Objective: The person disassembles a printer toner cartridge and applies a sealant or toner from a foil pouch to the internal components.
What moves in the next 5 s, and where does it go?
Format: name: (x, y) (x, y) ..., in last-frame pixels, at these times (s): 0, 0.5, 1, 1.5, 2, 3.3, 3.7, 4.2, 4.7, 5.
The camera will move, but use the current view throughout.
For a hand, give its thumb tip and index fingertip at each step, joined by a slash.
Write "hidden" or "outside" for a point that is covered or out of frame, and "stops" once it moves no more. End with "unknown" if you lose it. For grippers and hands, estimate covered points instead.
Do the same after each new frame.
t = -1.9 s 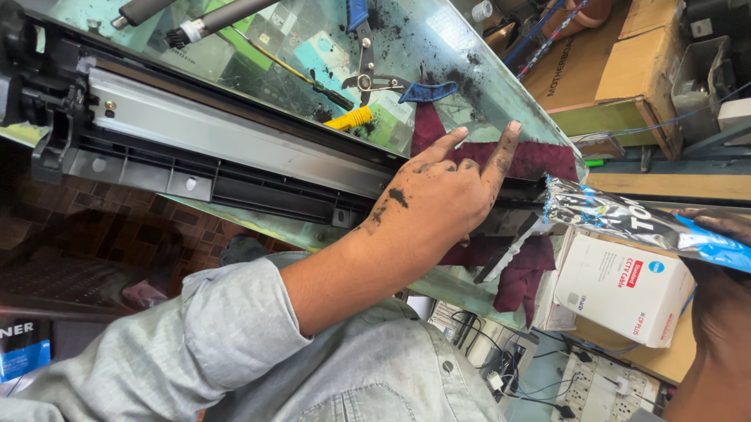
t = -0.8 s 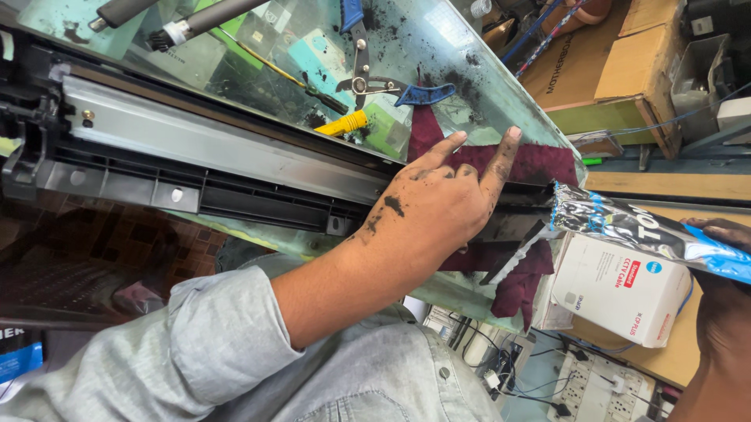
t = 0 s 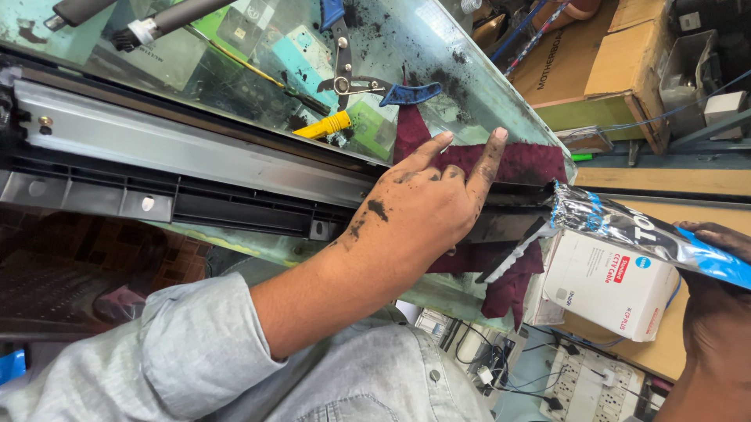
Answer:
black and blue foil toner pouch: (651, 237) (657, 239) (661, 243) (664, 241) (666, 242) (645, 238) (645, 238) (644, 237) (640, 236) (638, 235)
long black toner cartridge: (272, 177) (277, 178) (277, 178) (278, 180) (282, 181) (295, 192) (297, 193) (297, 197) stops
left hand: (449, 204)/(498, 128) (449, 202)/(499, 129) (447, 202)/(497, 128) (442, 200)/(496, 130) (439, 201)/(495, 130) (456, 201)/(506, 132) (455, 201)/(506, 132) (456, 201)/(504, 133) (457, 202)/(503, 131) (465, 201)/(502, 128)
right hand: (676, 257)/(701, 249) (683, 261)/(708, 255) (687, 263)/(711, 258) (690, 262)/(715, 255) (689, 262)/(714, 253) (718, 250)/(699, 240) (713, 249)/(703, 239) (715, 253)/(698, 238) (727, 267)/(701, 227) (720, 256)/(704, 233)

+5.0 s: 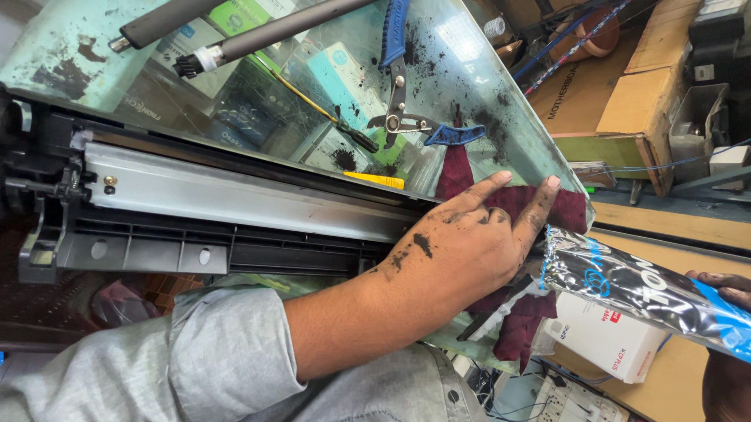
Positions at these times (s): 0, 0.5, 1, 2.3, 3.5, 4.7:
black and blue foil toner pouch: (650, 290) (651, 290) (655, 293) (659, 299) (668, 291) (665, 290)
right hand: (733, 323)/(716, 296) (725, 324)/(715, 291) (729, 320)/(718, 296) (735, 321)/(730, 292) (739, 325)/(738, 296) (737, 323)/(738, 296)

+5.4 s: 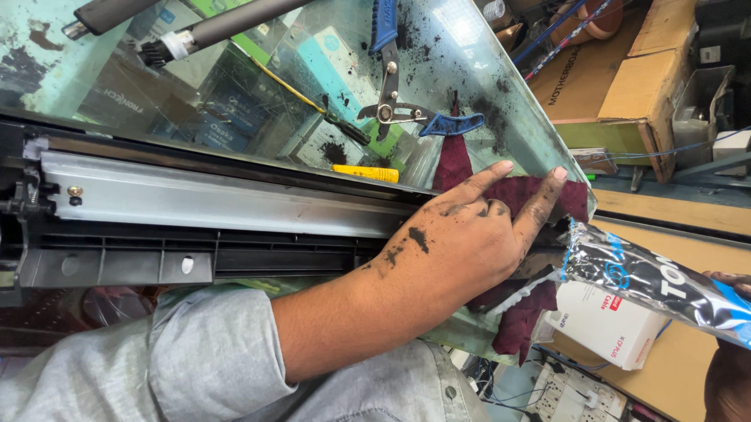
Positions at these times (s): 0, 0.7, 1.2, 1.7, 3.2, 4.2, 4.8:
black and blue foil toner pouch: (665, 279) (668, 279) (673, 282) (673, 286) stops
right hand: (732, 312)/(734, 286) (727, 313)/(731, 289) (726, 318)/(730, 295) (723, 325)/(726, 304) (728, 331)/(729, 317) (731, 324)/(733, 312) (731, 324)/(732, 314)

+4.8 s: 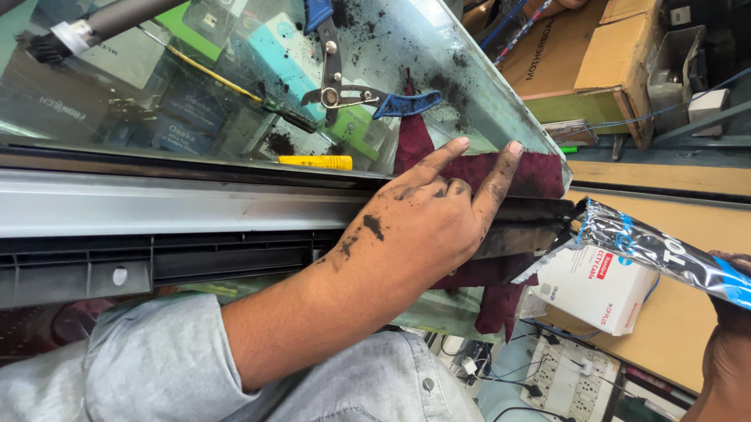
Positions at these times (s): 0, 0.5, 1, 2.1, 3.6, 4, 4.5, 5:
black and blue foil toner pouch: (667, 249) (667, 250) (669, 249) (675, 249) (652, 249) (649, 248) (646, 248) (643, 243)
right hand: (722, 279)/(723, 269) (714, 283)/(725, 272) (721, 282)/(729, 272) (740, 277)/(729, 272) (719, 281)/(712, 269) (726, 280)/(714, 272) (719, 279)/(715, 263) (723, 285)/(714, 263)

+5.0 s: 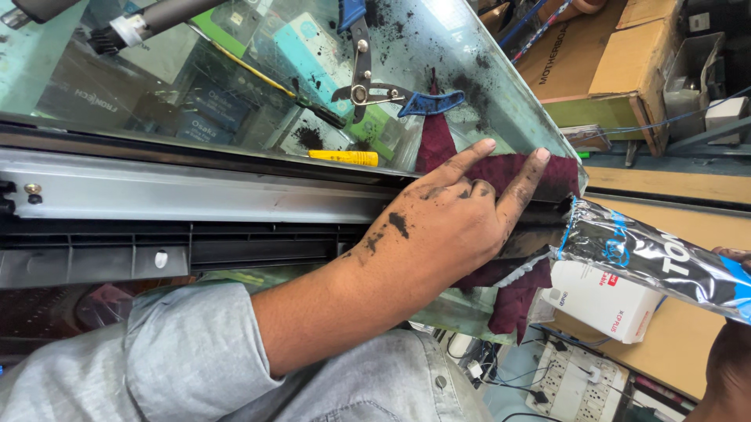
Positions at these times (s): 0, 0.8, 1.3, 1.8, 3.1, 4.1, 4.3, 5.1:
black and blue foil toner pouch: (661, 254) (659, 263) (654, 266) (648, 268) (663, 222) (688, 237) (699, 246) (701, 248)
long black toner cartridge: (299, 210) (302, 210) (301, 209) (303, 207) (367, 230) (401, 241) stops
left hand: (471, 211)/(540, 148) (473, 213)/(545, 148) (474, 213)/(543, 150) (477, 212)/(547, 149) (463, 266)/(555, 145) (451, 274)/(542, 151) (452, 275)/(551, 154) (444, 268)/(543, 152)
right hand: (742, 300)/(734, 278) (736, 303)/(730, 276) (728, 308)/(724, 280) (725, 301)/(714, 278) (722, 242)/outside outside outside outside

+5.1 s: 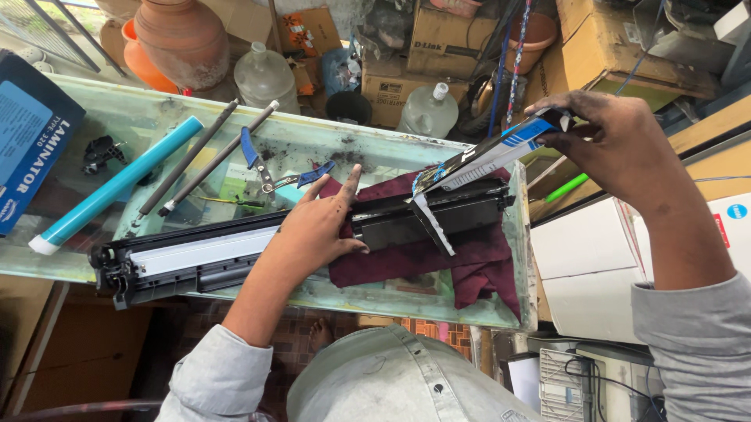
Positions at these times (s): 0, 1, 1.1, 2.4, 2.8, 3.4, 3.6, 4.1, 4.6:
black and blue foil toner pouch: (488, 155) (512, 154) (507, 154) (417, 165) (401, 170) stops
left hand: (363, 252)/(352, 162) (362, 253)/(355, 164) (361, 253)/(354, 164) (360, 248)/(345, 161) (358, 247)/(341, 158) (357, 246)/(331, 152) stops
right hand: (541, 137)/(535, 107) (567, 137)/(559, 105) (561, 140)/(555, 106) (469, 143)/(457, 112) (454, 145)/(437, 114) (450, 150)/(433, 116) (448, 150)/(431, 118) (446, 150)/(426, 116) (454, 151)/(435, 119)

